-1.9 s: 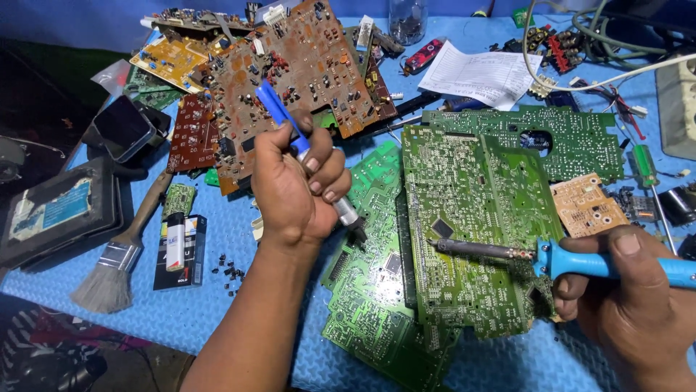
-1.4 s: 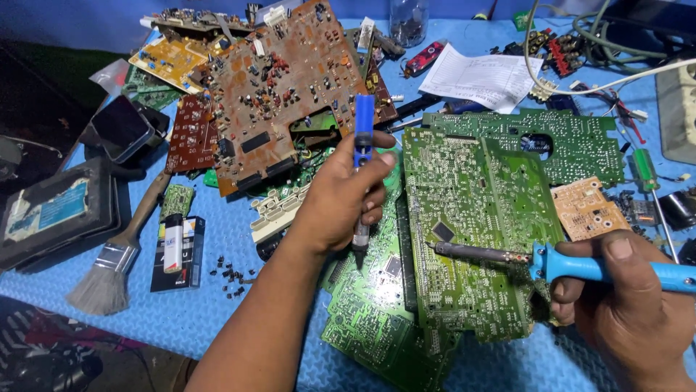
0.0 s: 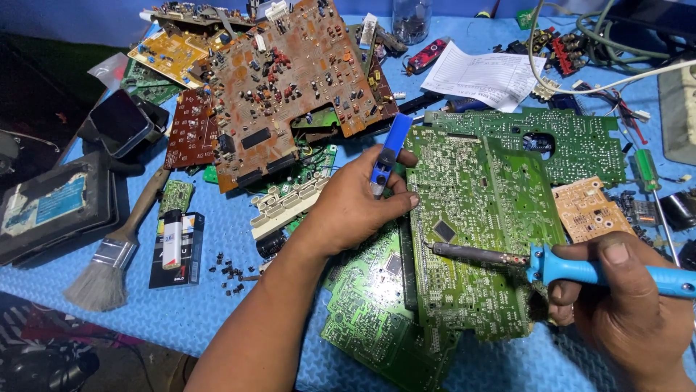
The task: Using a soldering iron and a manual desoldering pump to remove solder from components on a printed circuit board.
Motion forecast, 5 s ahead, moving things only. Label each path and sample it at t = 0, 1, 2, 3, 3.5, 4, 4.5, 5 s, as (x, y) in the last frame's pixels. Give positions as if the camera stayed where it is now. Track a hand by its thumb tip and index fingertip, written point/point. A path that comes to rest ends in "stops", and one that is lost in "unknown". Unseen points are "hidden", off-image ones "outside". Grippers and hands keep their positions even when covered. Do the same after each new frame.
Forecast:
blue and silver desoldering pump: (377, 189) (362, 157) (395, 142) (457, 162) (486, 184) (455, 163) (339, 157) (346, 153)
left hand: (414, 201)/(416, 165) (360, 133)/(361, 89) (408, 112)/(406, 51) (477, 158)/(481, 83) (506, 199)/(526, 121) (472, 172)/(482, 107) (280, 82)/(328, 162) (319, 95)/(357, 106)
right hand: (609, 243)/(563, 251) (607, 247)/(562, 256) (602, 246)/(558, 255) (603, 247)/(563, 258) (603, 249)/(564, 263) (612, 241)/(567, 253) (629, 244)/(581, 251) (622, 245)/(574, 253)

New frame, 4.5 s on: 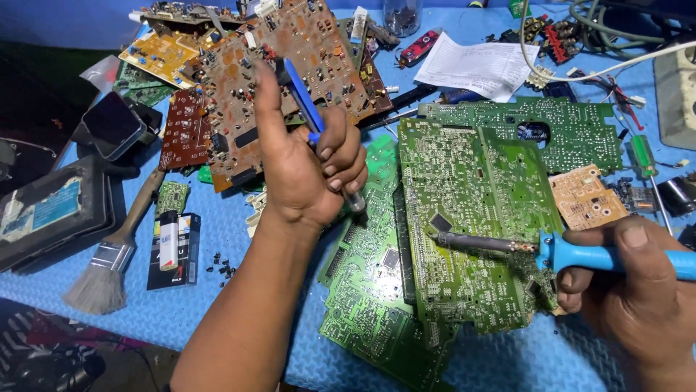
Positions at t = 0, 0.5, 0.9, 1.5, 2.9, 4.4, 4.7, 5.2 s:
blue and silver desoldering pump: (325, 149) (334, 146) (347, 143) (350, 140) (402, 156) (339, 149) (359, 146) (363, 149)
soldering iron with blue handle: (561, 254) (554, 257) (551, 258) (549, 260) (549, 261) (578, 249) (559, 256) (553, 258)
left hand: (260, 74)/(314, 156) (304, 88)/(344, 98) (345, 108)/(356, 87) (346, 110)/(354, 79) (410, 142)/(408, 78) (313, 97)/(343, 97) (354, 110)/(360, 77) (371, 120)/(369, 83)
right hand: (624, 229)/(576, 238) (616, 230)/(569, 241) (612, 231)/(565, 242) (606, 238)/(565, 247) (606, 239)/(561, 247) (639, 223)/(587, 230) (617, 230)/(572, 242) (607, 230)/(565, 242)

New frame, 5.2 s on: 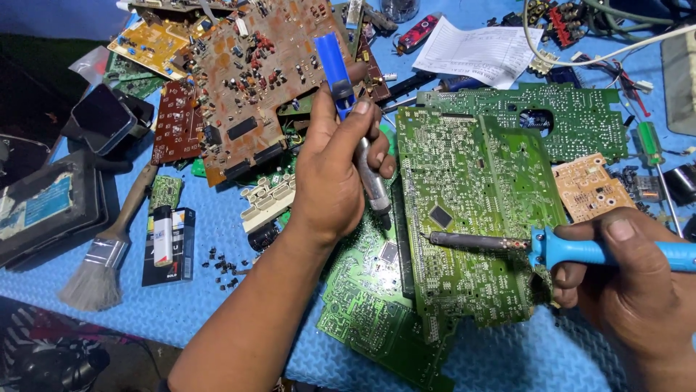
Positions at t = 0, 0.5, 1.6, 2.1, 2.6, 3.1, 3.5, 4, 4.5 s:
blue and silver desoldering pump: (358, 139) (357, 138) (402, 144) (424, 147) (470, 165) (353, 127) (323, 142) (355, 141) (359, 147)
soldering iron with blue handle: (555, 249) (554, 251) (553, 252) (553, 251) (552, 252) (597, 234) (569, 243) (561, 245) (559, 246)
left hand: (366, 109)/(364, 69) (366, 106)/(364, 69) (410, 126)/(411, 70) (435, 139)/(430, 58) (483, 181)/(499, 95) (295, 73)/(374, 97) (303, 91)/(327, 117) (367, 115)/(371, 73) (376, 119)/(374, 78)
right hand: (611, 220)/(567, 233) (610, 226)/(567, 236) (609, 229)/(566, 239) (607, 228)/(562, 236) (605, 229)/(562, 238) (668, 211)/(607, 220) (629, 216)/(584, 228) (617, 217)/(572, 228) (616, 219)/(570, 230)

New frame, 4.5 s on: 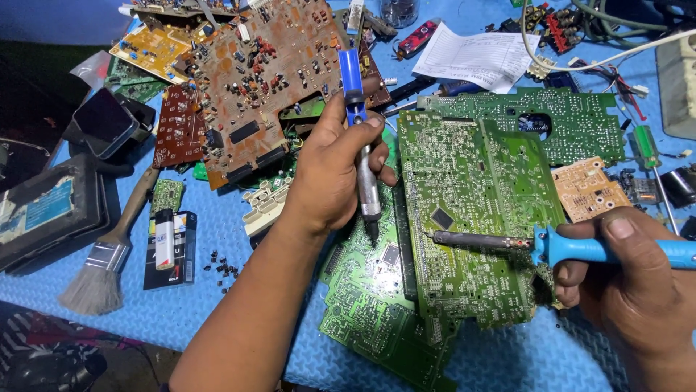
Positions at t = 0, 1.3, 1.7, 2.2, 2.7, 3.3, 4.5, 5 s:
blue and silver desoldering pump: (361, 150) (361, 145) (369, 130) (391, 136) (418, 147) (438, 155) (331, 147) (322, 135)
left hand: (378, 123)/(375, 83) (369, 112)/(373, 74) (371, 108)/(373, 53) (388, 125)/(400, 62) (413, 141)/(420, 76) (439, 154)/(457, 91) (281, 74)/(333, 154) (300, 93)/(329, 102)

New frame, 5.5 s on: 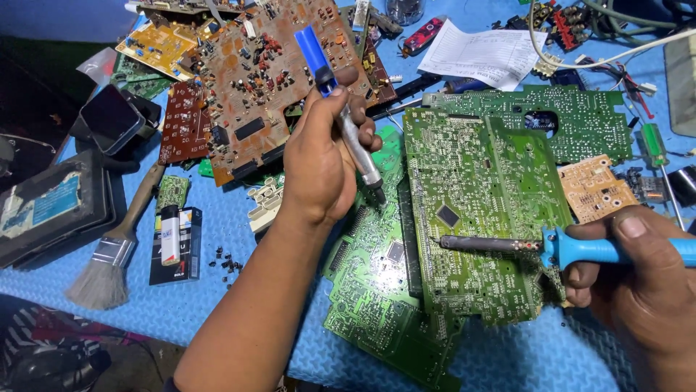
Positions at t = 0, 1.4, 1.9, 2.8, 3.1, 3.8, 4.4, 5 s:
blue and silver desoldering pump: (344, 120) (348, 117) (370, 119) (413, 142) (422, 148) (432, 154) (479, 175) (371, 118)
soldering iron with blue handle: (567, 249) (563, 251) (563, 252) (562, 253) (562, 254) (561, 253) (563, 253) (588, 238)
left hand: (339, 94)/(356, 74) (343, 95)/(366, 76) (363, 100)/(386, 62) (403, 127)/(435, 72) (415, 135)/(438, 71) (428, 145)/(453, 75) (486, 189)/(508, 119) (340, 86)/(402, 57)
right hand: (621, 220)/(577, 235) (615, 222)/(573, 235) (616, 224)/(575, 238) (619, 224)/(571, 234) (619, 226)/(569, 238) (618, 225)/(570, 235) (620, 223)/(569, 239) (654, 214)/(600, 220)

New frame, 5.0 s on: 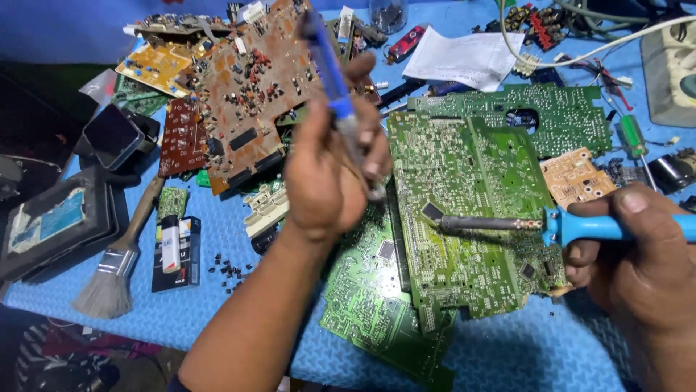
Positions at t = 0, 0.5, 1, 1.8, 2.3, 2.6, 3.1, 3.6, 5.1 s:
blue and silver desoldering pump: (347, 122) (318, 147) (329, 129) (327, 132) (332, 128) (334, 123) (338, 146) (375, 139) (360, 127)
soldering iron with blue handle: (567, 226) (558, 236) (550, 239) (545, 243) (545, 247) (545, 245) (544, 243) (543, 244) (580, 200)
left hand: (316, 94)/(372, 65) (284, 90)/(328, 148) (317, 103)/(344, 96) (321, 108)/(339, 88) (324, 103)/(339, 78) (319, 98)/(342, 76) (287, 89)/(349, 150) (369, 125)/(405, 93) (335, 100)/(363, 71)
right hand: (625, 200)/(577, 209) (609, 207)/(568, 222) (597, 208)/(558, 224) (593, 217)/(558, 228) (590, 222)/(557, 231) (590, 219)/(556, 229) (589, 213)/(553, 228) (588, 217)/(553, 227) (667, 205)/(621, 186)

